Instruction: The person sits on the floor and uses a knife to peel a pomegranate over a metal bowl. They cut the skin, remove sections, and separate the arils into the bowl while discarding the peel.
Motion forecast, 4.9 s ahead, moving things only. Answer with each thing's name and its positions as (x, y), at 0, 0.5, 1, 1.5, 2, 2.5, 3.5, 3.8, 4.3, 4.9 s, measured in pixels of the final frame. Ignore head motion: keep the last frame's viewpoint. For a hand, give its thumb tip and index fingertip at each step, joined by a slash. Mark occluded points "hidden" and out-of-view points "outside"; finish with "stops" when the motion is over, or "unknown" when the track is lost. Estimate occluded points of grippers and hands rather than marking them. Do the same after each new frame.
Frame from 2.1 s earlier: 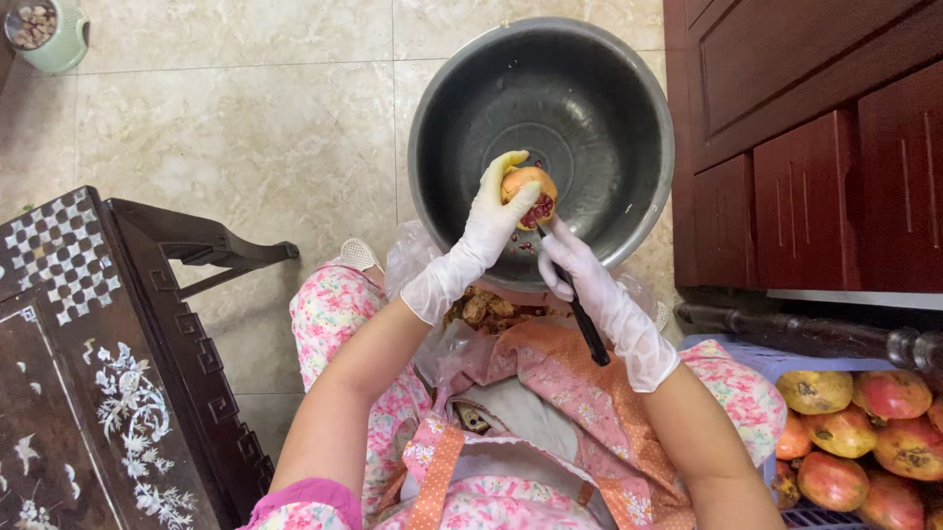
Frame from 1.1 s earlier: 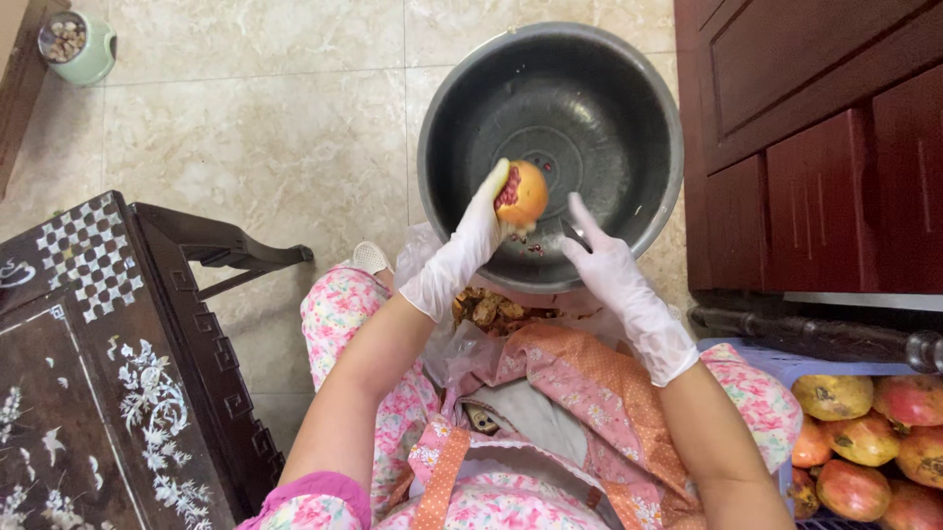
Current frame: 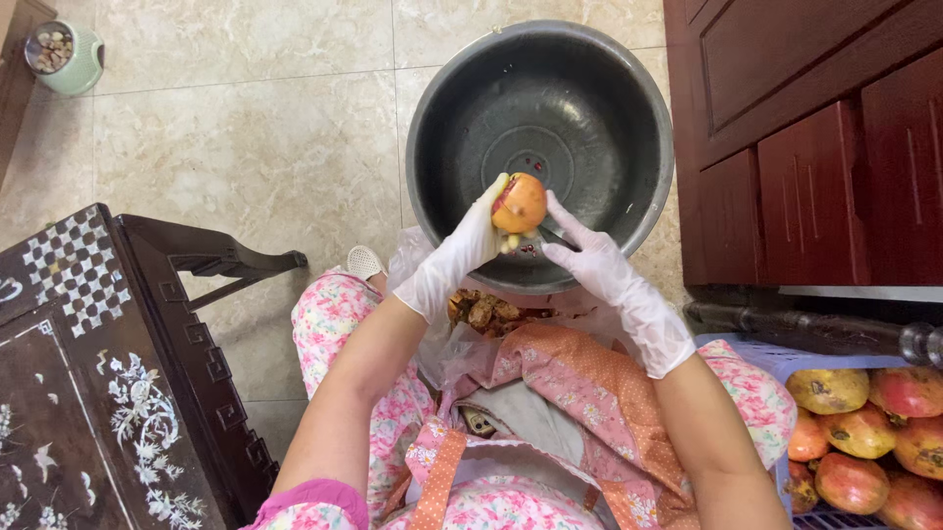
black-handled knife: (560, 240) (560, 295) (584, 305) (586, 281) (590, 292) (604, 296) (559, 229) (629, 199) (580, 218) (559, 238)
yellow-orange pomegranate: (519, 205) (555, 207) (537, 215) (552, 208) (547, 216) (540, 218) (561, 171) stops
small pomegranate section: hidden hidden hidden hidden hidden hidden (529, 207) (559, 200) (545, 207) (543, 194)
left hand: (499, 169)/(536, 203) (559, 214)/(541, 193) (520, 172)/(544, 196) (570, 234)/(554, 198) (527, 178)/(553, 201) (523, 183)/(537, 219) (540, 190)/(534, 189) (546, 179)/(555, 197) (535, 187)/(549, 184) (542, 181)/(552, 177)
right hand: (552, 237)/(563, 186) (581, 186)/(556, 211) (542, 221)/(548, 213) (582, 196)/(556, 209) (593, 187)/(569, 225) (569, 207)/(562, 198) (568, 253)/(568, 225) (597, 251)/(601, 227) (567, 261)/(563, 256) (567, 265)/(562, 260)

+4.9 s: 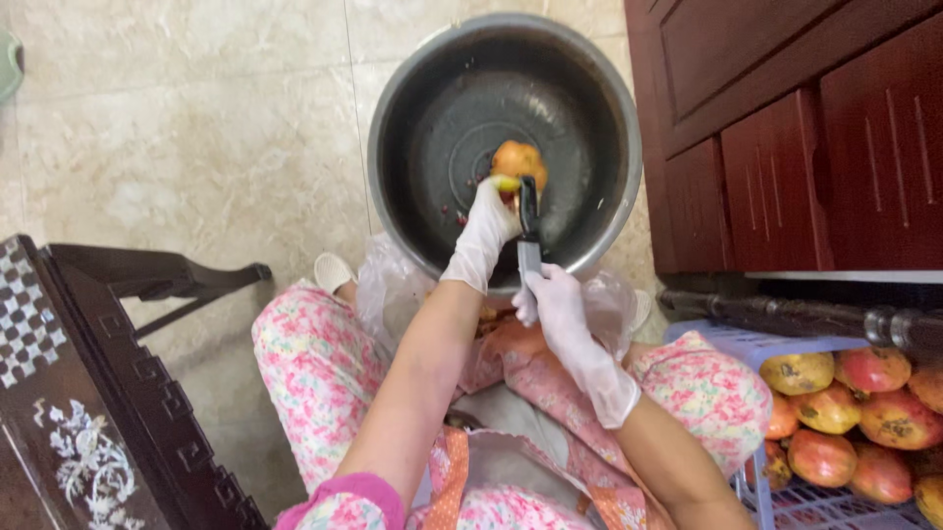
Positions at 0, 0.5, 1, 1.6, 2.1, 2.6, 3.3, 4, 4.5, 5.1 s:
black-handled knife: (529, 240) (530, 238) (593, 190) (545, 209) (566, 209) (566, 208) (530, 236) (533, 233) (542, 229) (547, 235)
yellow-orange pomegranate: (519, 163) (519, 163) (519, 163) (519, 163) (519, 163) (507, 212) (518, 196) (520, 191) (513, 215) (516, 214)
small pomegranate section: (511, 193) (509, 205) (517, 211) (496, 212) (481, 325) hidden hidden hidden hidden hidden
left hand: (510, 180)/(520, 175) (506, 186)/(521, 183) (525, 186)/(527, 189) (507, 227)/(509, 216) (493, 350)/(498, 347) (526, 216)/(497, 212) (504, 185)/(518, 180) (507, 187)/(523, 183) (518, 208)/(520, 208) (504, 202)/(517, 190)
right hand: (538, 267)/(533, 261) (537, 263)/(534, 254) (570, 244)/(571, 231) (555, 240)/(548, 235) (578, 237)/(569, 232) (580, 239)/(570, 234) (535, 265)/(530, 260) (540, 260)/(536, 257) (548, 253)/(541, 255) (548, 257)/(537, 263)

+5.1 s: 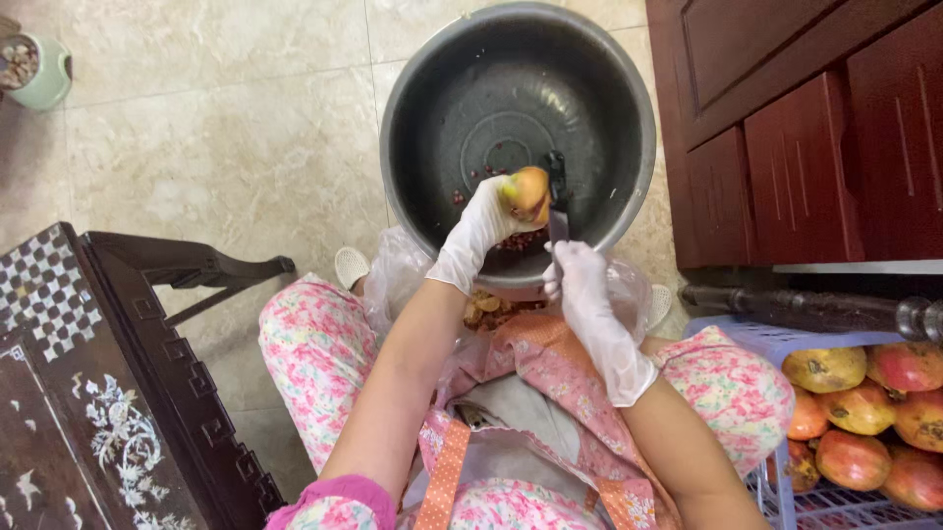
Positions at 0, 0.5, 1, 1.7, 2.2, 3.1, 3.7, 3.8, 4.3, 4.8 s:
black-handled knife: (558, 218) (576, 186) (553, 192) (599, 175) (558, 195) (551, 216) (560, 210) (600, 182) (591, 187) (577, 187)
left hand: (516, 186)/(530, 175) (499, 176)/(514, 182) (522, 183)/(540, 183) (518, 174)/(537, 175) (516, 168)/(533, 157) (525, 165)/(538, 157) (526, 162)/(533, 159) (522, 162)/(533, 161) (511, 161)/(535, 163) (510, 156)/(534, 162)

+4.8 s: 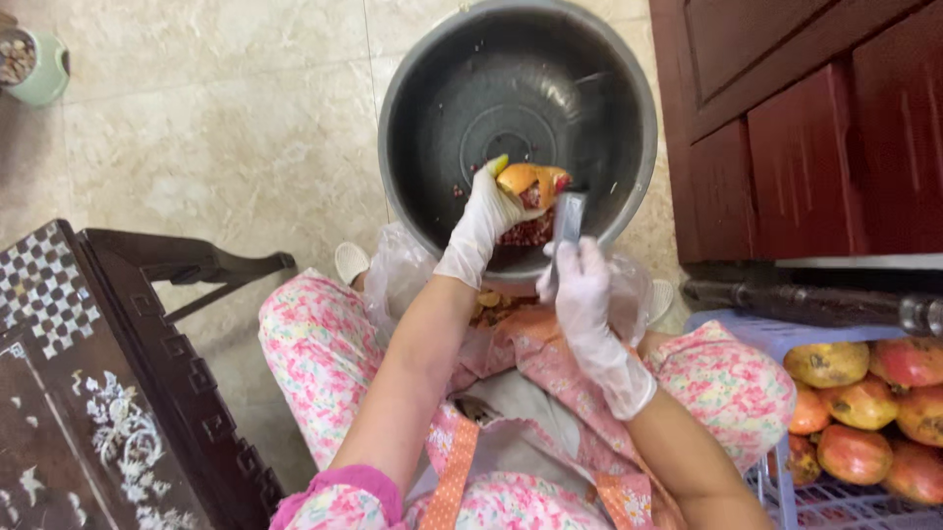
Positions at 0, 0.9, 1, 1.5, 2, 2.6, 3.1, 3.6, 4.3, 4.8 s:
black-handled knife: (573, 191) (578, 199) (533, 230) (533, 227) (542, 227) (569, 196) (560, 211) (537, 218) stops
yellow-orange pomegranate: (532, 185) (524, 188) (531, 193) (528, 183) (523, 189) (525, 190) (524, 182) (509, 185) (531, 182) (518, 172)
left hand: (507, 161)/(531, 167) (509, 184)/(521, 178) (510, 181)/(524, 173) (508, 173)/(519, 163) (510, 182)/(519, 167) (509, 166)/(520, 170) (507, 181)/(527, 168) (496, 179)/(508, 176) (513, 179)/(526, 173) (511, 178)/(521, 170)
right hand: (558, 248)/(546, 259) (543, 257)/(535, 268) (538, 263)/(530, 277) (538, 260)/(531, 271) (547, 253)/(536, 261) (557, 246)/(545, 253) (567, 246)/(551, 255) (545, 257)/(535, 266) (542, 264)/(530, 266) (539, 268)/(529, 274)

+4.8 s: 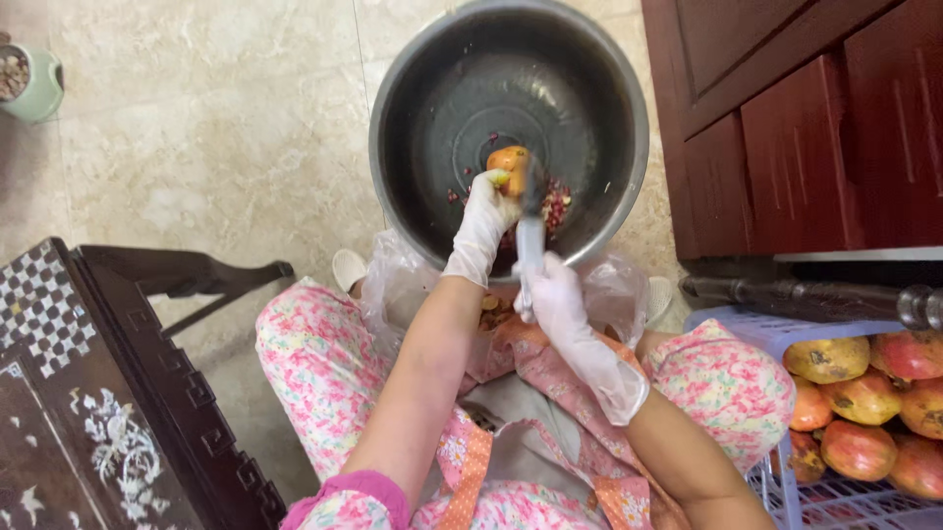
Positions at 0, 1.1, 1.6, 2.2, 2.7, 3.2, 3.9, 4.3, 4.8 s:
black-handled knife: (530, 224) (571, 205) (634, 178) (592, 176) (683, 243) (598, 281) (612, 266) (583, 288) (631, 291)
yellow-orange pomegranate: (511, 171) (525, 168) (521, 181) (501, 161) (515, 211) (517, 235) (523, 237) (523, 253) (506, 203)
left hand: (504, 177)/(515, 168) (503, 199)/(490, 180) (518, 179)/(523, 155) (502, 172)/(480, 158) (501, 195)/(521, 184) (506, 208)/(516, 206) (509, 212)/(519, 211) (518, 219)/(529, 222) (475, 186)/(487, 173)
right hand: (532, 268)/(523, 274) (578, 234)/(562, 248) (610, 234)/(591, 240) (546, 251)/(533, 262) (585, 227)/(586, 223) (535, 240)/(544, 232) (555, 220)/(562, 216) (540, 232)/(551, 224) (561, 241)/(564, 238)

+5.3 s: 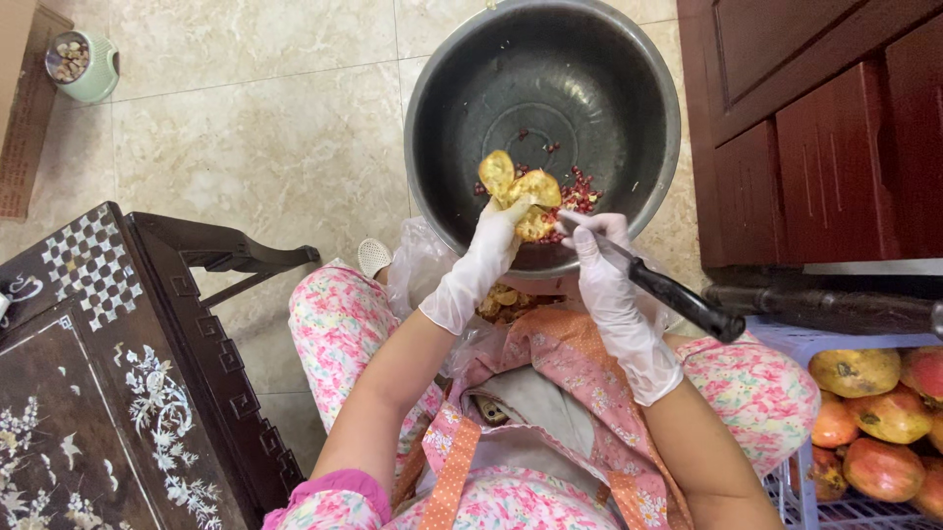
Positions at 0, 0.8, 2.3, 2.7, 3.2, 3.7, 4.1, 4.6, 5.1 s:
black-handled knife: (645, 275) (662, 228) (651, 238) (652, 241) (643, 236) (701, 231) (675, 277) (627, 256) (594, 251)
yellow-orange pomegranate: (519, 193) (520, 192) (532, 202) (528, 201) (531, 200) (512, 306) hidden hidden hidden
left hand: (527, 199)/(528, 181) (526, 194)/(526, 183) (528, 205)/(525, 184) (527, 207)/(522, 182) (529, 210)/(524, 181) (507, 294)/(518, 291) (546, 240)/(553, 228) (564, 186)/(566, 183) (551, 203)/(558, 209)
right hand: (578, 229)/(581, 227) (600, 208)/(592, 211) (589, 213)/(585, 218) (589, 216)/(583, 220) (591, 208)/(586, 214) (640, 188)/(635, 185) (669, 191)/(656, 168) (651, 229)/(664, 155) (559, 220)/(571, 207)

